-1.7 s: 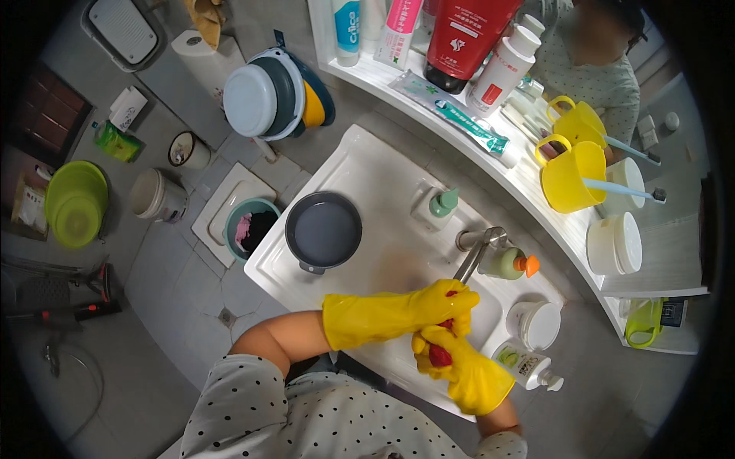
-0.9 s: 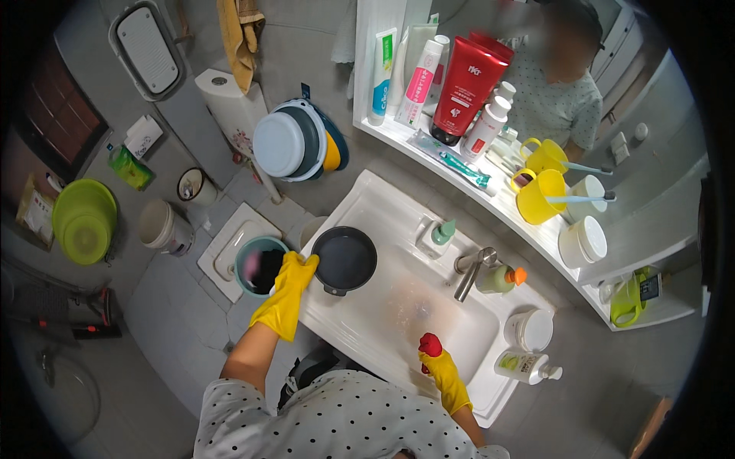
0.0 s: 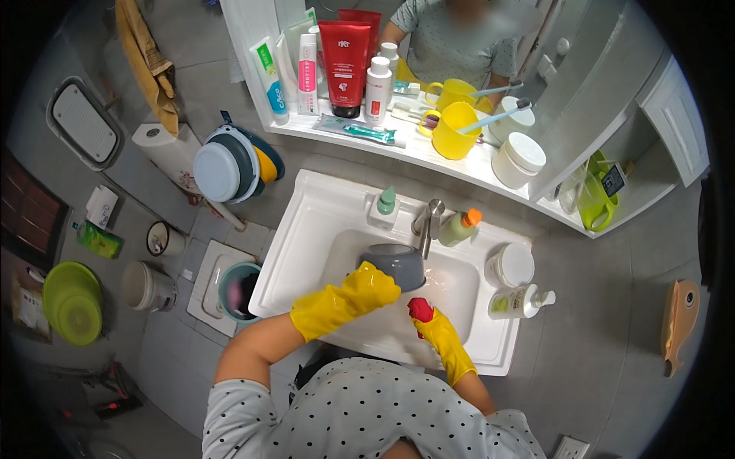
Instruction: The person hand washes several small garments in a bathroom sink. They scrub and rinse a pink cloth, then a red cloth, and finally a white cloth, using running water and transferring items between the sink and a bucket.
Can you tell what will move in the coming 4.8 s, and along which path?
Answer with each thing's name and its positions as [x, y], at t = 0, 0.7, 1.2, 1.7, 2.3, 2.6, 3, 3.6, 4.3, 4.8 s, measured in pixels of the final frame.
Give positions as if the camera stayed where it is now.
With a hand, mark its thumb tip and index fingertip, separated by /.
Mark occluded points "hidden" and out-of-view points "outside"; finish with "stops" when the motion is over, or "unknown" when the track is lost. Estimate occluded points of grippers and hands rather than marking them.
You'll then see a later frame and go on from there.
small dark gray basin: [393, 266] [399, 308] [489, 350] [499, 346] stops
red cloth: [420, 311] [407, 315] [485, 359] [495, 357] stops
off-white sock: hidden hidden hidden hidden [301, 256] [301, 256] [301, 256] [273, 259] [227, 263] [195, 291]
left hand: [382, 289]/[379, 289] [374, 308]/[366, 305] [408, 321]/[408, 317] [364, 303]/[373, 300] [287, 314]/[296, 317] [241, 307]/[247, 304] [209, 303]/[213, 301] [207, 328]/[209, 330] [193, 289]/[200, 286] [186, 276]/[195, 256]
right hand: [410, 317]/[418, 319] [434, 318]/[444, 310] [507, 364]/[509, 373] [448, 288]/[438, 275] [264, 241]/[253, 239] [241, 261]/[238, 265] [297, 265]/[297, 263] [307, 258]/[315, 258] [236, 263]/[238, 263] [195, 309]/[206, 306]

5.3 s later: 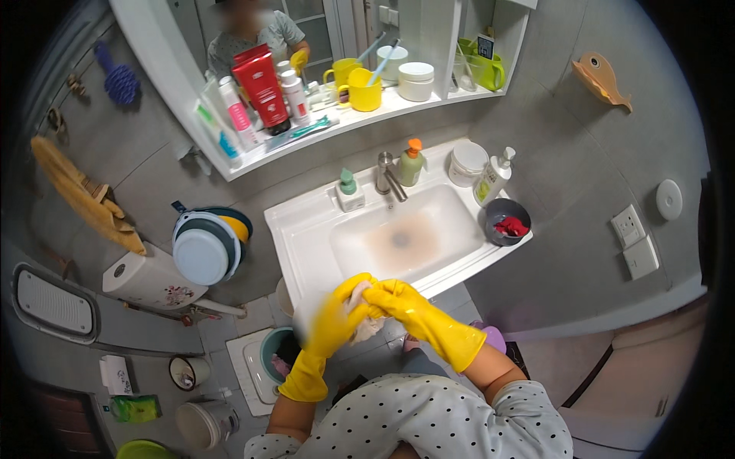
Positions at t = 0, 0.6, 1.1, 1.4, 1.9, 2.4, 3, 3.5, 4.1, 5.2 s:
off-white sock: [365, 316] [362, 256] [360, 231] [341, 276] hidden hidden hidden [347, 268] stops
off-white sock with pink stain: hidden hidden [402, 218] [393, 235] [356, 218] [384, 202] [391, 224] [389, 260] [381, 288] [391, 295]
left hand: [363, 302]/[364, 284] [362, 238]/[366, 234] [321, 235]/[327, 225] [311, 285]/[305, 277] [353, 223]/[340, 211] [361, 205]/[362, 196] [376, 243]/[390, 251] [361, 296]/[366, 300] [369, 289]/[371, 288] [351, 344]/[355, 334]
right hand: [366, 291]/[363, 301] [383, 219]/[376, 222] [432, 179]/[422, 183] [385, 208]/[382, 215] [353, 191]/[354, 194] [372, 159]/[372, 168] [390, 172]/[390, 180] [409, 216]/[408, 226] [397, 286]/[392, 286] [410, 286]/[406, 286]

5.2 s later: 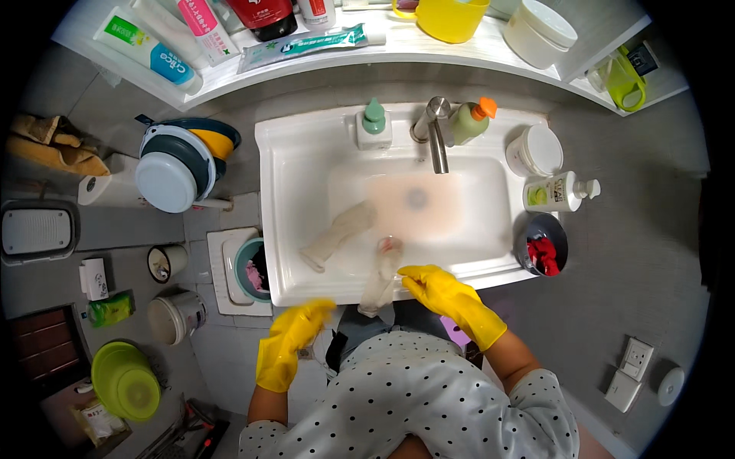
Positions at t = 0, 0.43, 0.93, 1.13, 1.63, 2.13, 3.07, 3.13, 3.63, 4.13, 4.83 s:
off-white sock: [339, 233] [344, 234] [372, 218] [382, 212] [386, 193] [403, 186] [380, 184] [381, 184] [392, 199] [403, 245] [358, 259]
left hand: [319, 318]/[327, 305] [325, 243]/[324, 239] [350, 215]/[348, 209] [365, 213]/[365, 198] [362, 201]/[368, 175] [383, 196]/[381, 182] [365, 185]/[370, 174] [367, 197]/[372, 188] [334, 243]/[363, 245] [335, 216]/[364, 205] [344, 263]/[362, 233]
right hand: [406, 282]/[402, 274] [401, 255]/[393, 253] [390, 217]/[397, 213] [394, 207]/[398, 210] [400, 180]/[417, 191] [417, 170]/[423, 177] [442, 164]/[409, 198] [424, 170]/[393, 207] [397, 181]/[380, 189] [441, 274]/[430, 268] [386, 218]/[361, 232]

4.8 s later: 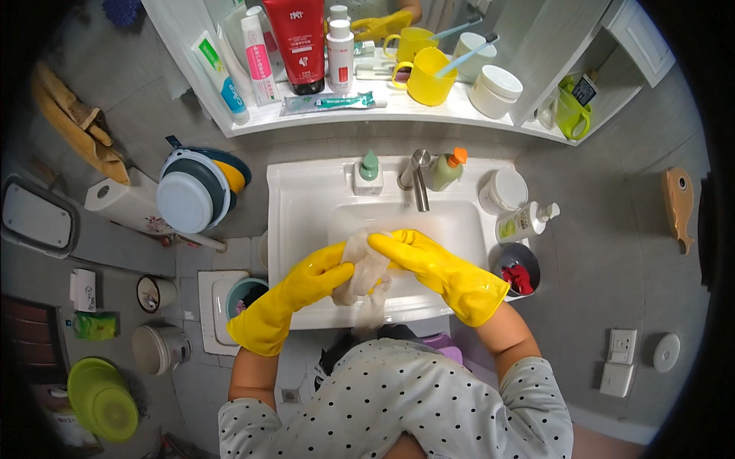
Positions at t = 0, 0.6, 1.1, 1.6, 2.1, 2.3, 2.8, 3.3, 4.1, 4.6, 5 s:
off-white sock: [363, 266] [448, 231] [472, 263] [435, 252] [421, 260] [420, 248] [399, 229] [395, 243] [383, 248] [383, 265] [415, 247]
off-white sock with pink stain: [371, 312] [371, 312] [371, 306] [423, 247] [412, 262] [412, 253] hidden hidden hidden hidden hidden
left hand: [351, 270]/[365, 249] [377, 267]/[375, 263] [384, 266]/[387, 266] [406, 222]/[418, 214] [401, 231]/[418, 223] [411, 240]/[422, 226] [383, 243]/[390, 217] [370, 279]/[352, 238] [361, 289]/[351, 271] [373, 268]/[375, 253] [391, 260]/[393, 241]
right hand: [385, 232]/[365, 247] [468, 222]/[463, 239] [493, 255]/[493, 268] [448, 254]/[435, 246] [429, 244]/[422, 226] [427, 241]/[432, 201] [423, 238]/[410, 215] [444, 232]/[440, 206] [439, 252]/[436, 220] [438, 259]/[425, 235] [437, 244]/[434, 225]

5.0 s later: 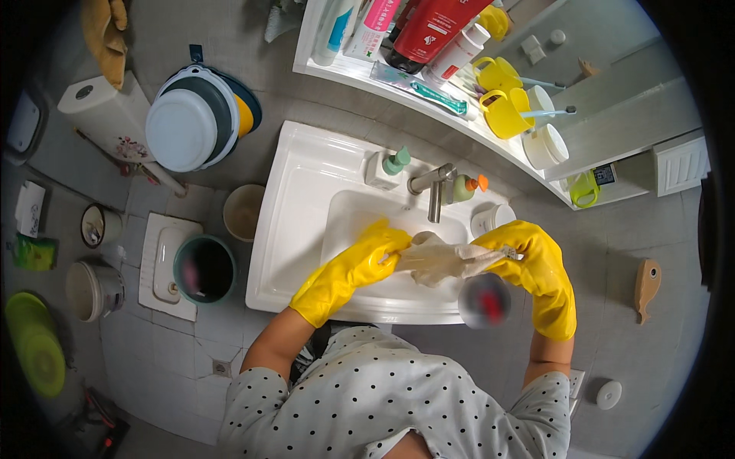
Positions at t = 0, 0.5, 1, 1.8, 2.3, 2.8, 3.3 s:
off-white sock: [443, 259] [429, 263] [378, 263] [375, 251] [393, 248] [433, 249] [315, 229]
left hand: [399, 262]/[408, 244] [376, 286]/[382, 277] [348, 266]/[342, 270] [353, 266]/[352, 261] [372, 249]/[384, 231] [399, 268]/[402, 258] [302, 268]/[296, 265]
right hand: [486, 267]/[484, 248] [472, 246]/[473, 251] [405, 254]/[407, 257] [389, 255]/[388, 253] [410, 254]/[410, 250] [461, 240]/[460, 230] [337, 190]/[346, 193]

